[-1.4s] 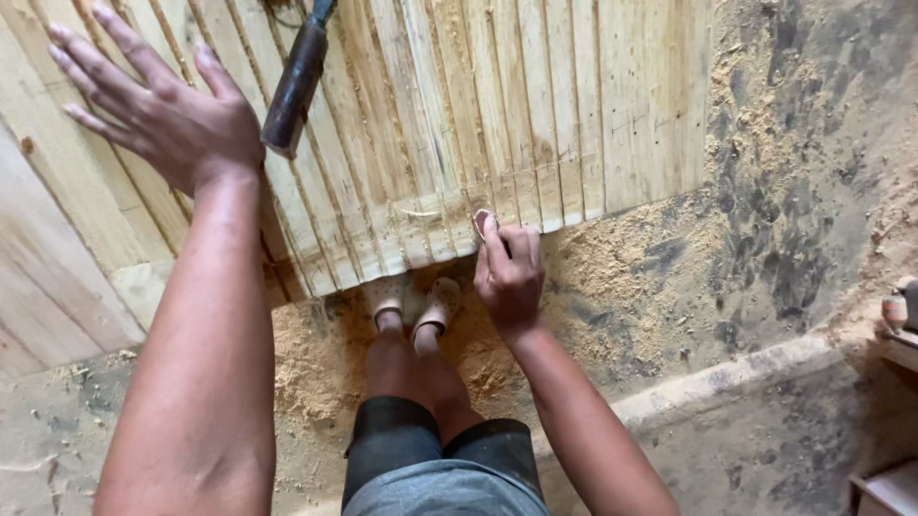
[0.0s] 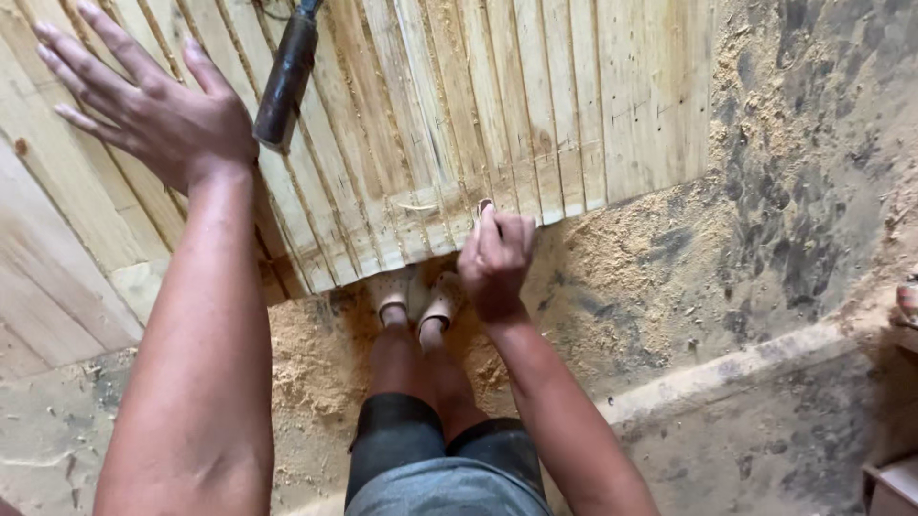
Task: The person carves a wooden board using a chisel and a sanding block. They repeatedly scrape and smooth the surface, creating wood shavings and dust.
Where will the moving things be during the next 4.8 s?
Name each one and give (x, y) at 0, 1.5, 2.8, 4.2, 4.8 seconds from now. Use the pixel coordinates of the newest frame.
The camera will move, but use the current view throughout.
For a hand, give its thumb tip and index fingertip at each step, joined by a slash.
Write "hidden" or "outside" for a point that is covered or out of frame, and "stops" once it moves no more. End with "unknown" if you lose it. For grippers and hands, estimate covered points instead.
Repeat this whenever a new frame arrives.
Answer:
small folded reddish-brown sandpaper: (485, 209) (474, 139) (441, 19) hidden hidden
left hand: (183, 41)/(79, 12) (180, 37)/outside (356, 97)/(306, 77) outside outside
right hand: (488, 232)/(490, 215) (478, 132)/(487, 153) outside outside outside

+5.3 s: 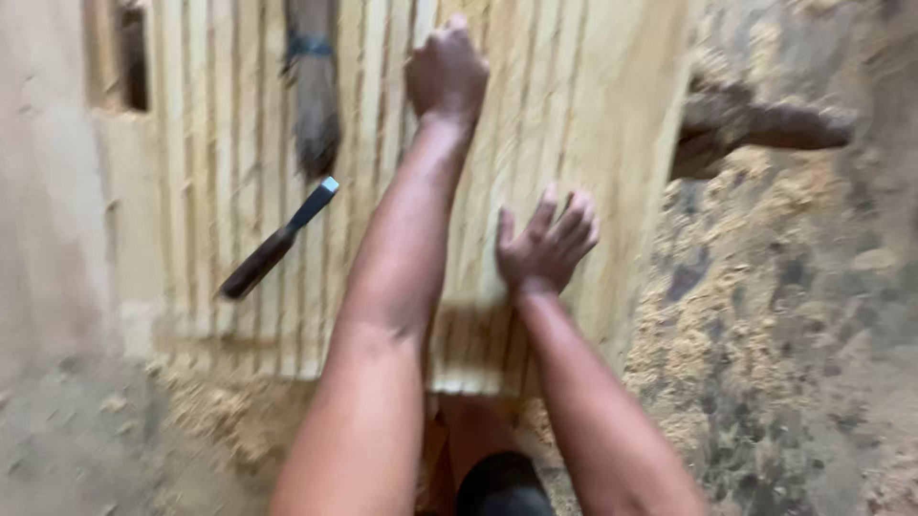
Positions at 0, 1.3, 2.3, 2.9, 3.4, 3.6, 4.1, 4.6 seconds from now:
left hand: (462, 35)/(463, 46) (469, 46)/(466, 73) (465, 42)/(468, 60) (470, 1)/(474, 29) outside/(477, 16) (467, 8)/(473, 39) outside (455, 108)/(457, 109)

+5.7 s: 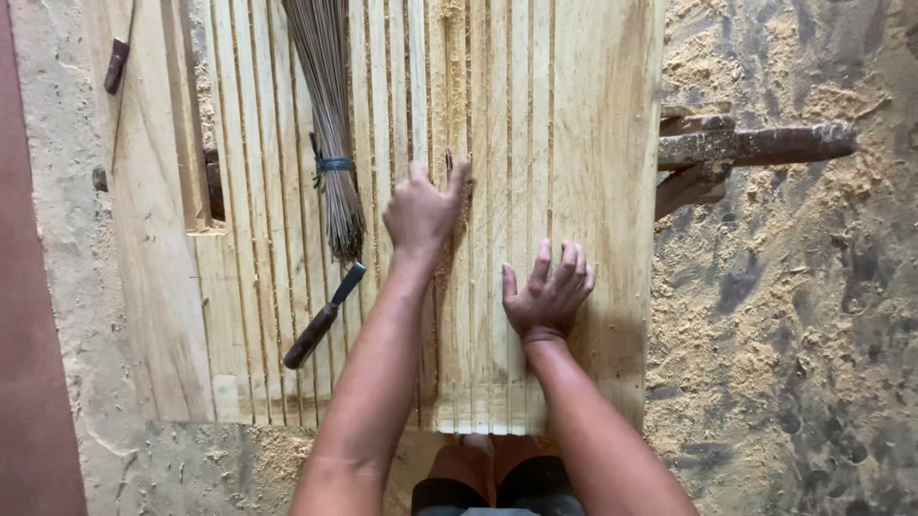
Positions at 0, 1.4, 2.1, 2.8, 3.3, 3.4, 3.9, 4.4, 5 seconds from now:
small folded reddish-brown sandpaper: (459, 178) (437, 156) (436, 112) (440, 136) (439, 128) (444, 89) (449, 78) (443, 123) (440, 106)
left hand: (461, 167)/(423, 180) (388, 84)/(346, 52) (388, 82)/(346, 50) (390, 82)/(349, 48) (392, 84)/(351, 50) (392, 85)/(351, 50) (393, 86)/(353, 54) (390, 93)/(351, 61) (392, 82)/(350, 49)
right hand: (508, 265)/(550, 242) (431, 162)/(441, 170) (439, 113)/(441, 120) (440, 129)/(443, 138) (438, 127)/(440, 132) (447, 101)/(447, 110) (447, 76)/(455, 88) (445, 123)/(447, 138) (439, 104)/(442, 120)

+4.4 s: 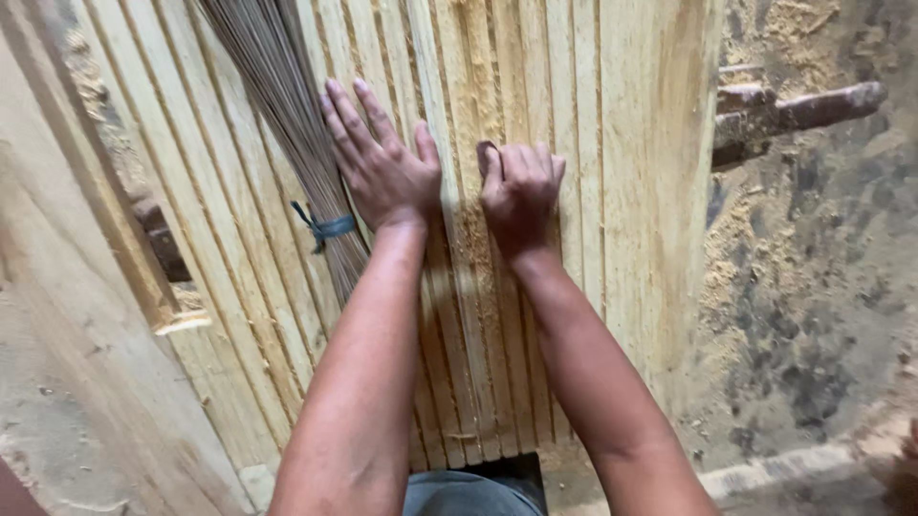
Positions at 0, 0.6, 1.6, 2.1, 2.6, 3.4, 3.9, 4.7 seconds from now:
small folded reddish-brown sandpaper: (486, 153) (480, 133) (474, 79) (488, 158) (499, 227) (481, 116) (476, 68) hidden
right hand: (491, 154)/(493, 170) (482, 133)/(482, 147) (474, 93)/(479, 106) (470, 102)/(474, 116) (499, 230)/(504, 235) (482, 123)/(482, 133) (477, 70)/(477, 82) (487, 161)/(489, 174)

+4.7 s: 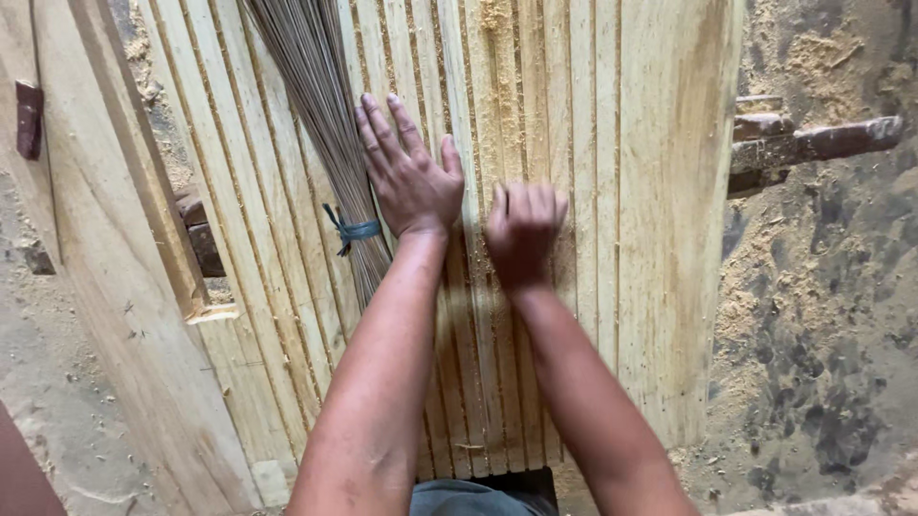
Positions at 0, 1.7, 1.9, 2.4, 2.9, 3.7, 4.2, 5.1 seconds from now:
small folded reddish-brown sandpaper: hidden outside outside (529, 467) (514, 408) (518, 429) (512, 411) (513, 355)
left hand: (439, 135)/(383, 96) (424, 261)/(413, 233) (346, 407)/(307, 385) (346, 441)/(312, 415) (367, 437)/(324, 410) stops
right hand: (504, 185)/(505, 196) outside (572, 515)/outside (526, 468)/(532, 465) (512, 409)/(515, 409) (518, 430)/(518, 430) (511, 411)/(511, 410) (514, 352)/(511, 355)

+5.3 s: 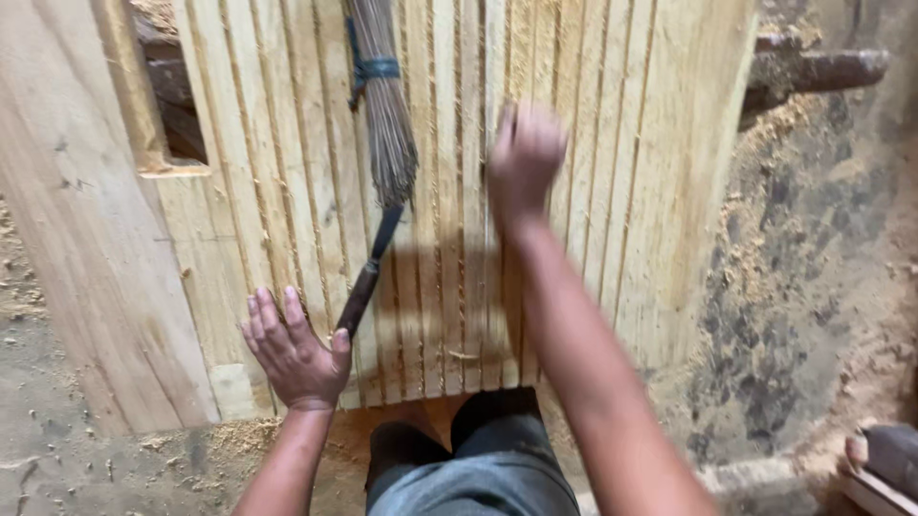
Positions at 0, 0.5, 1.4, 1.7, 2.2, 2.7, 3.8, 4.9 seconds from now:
small folded reddish-brown sandpaper: (509, 115) (516, 91) hidden hidden hidden hidden hidden hidden
right hand: (512, 112)/(504, 127) (523, 90)/(517, 92) unknown

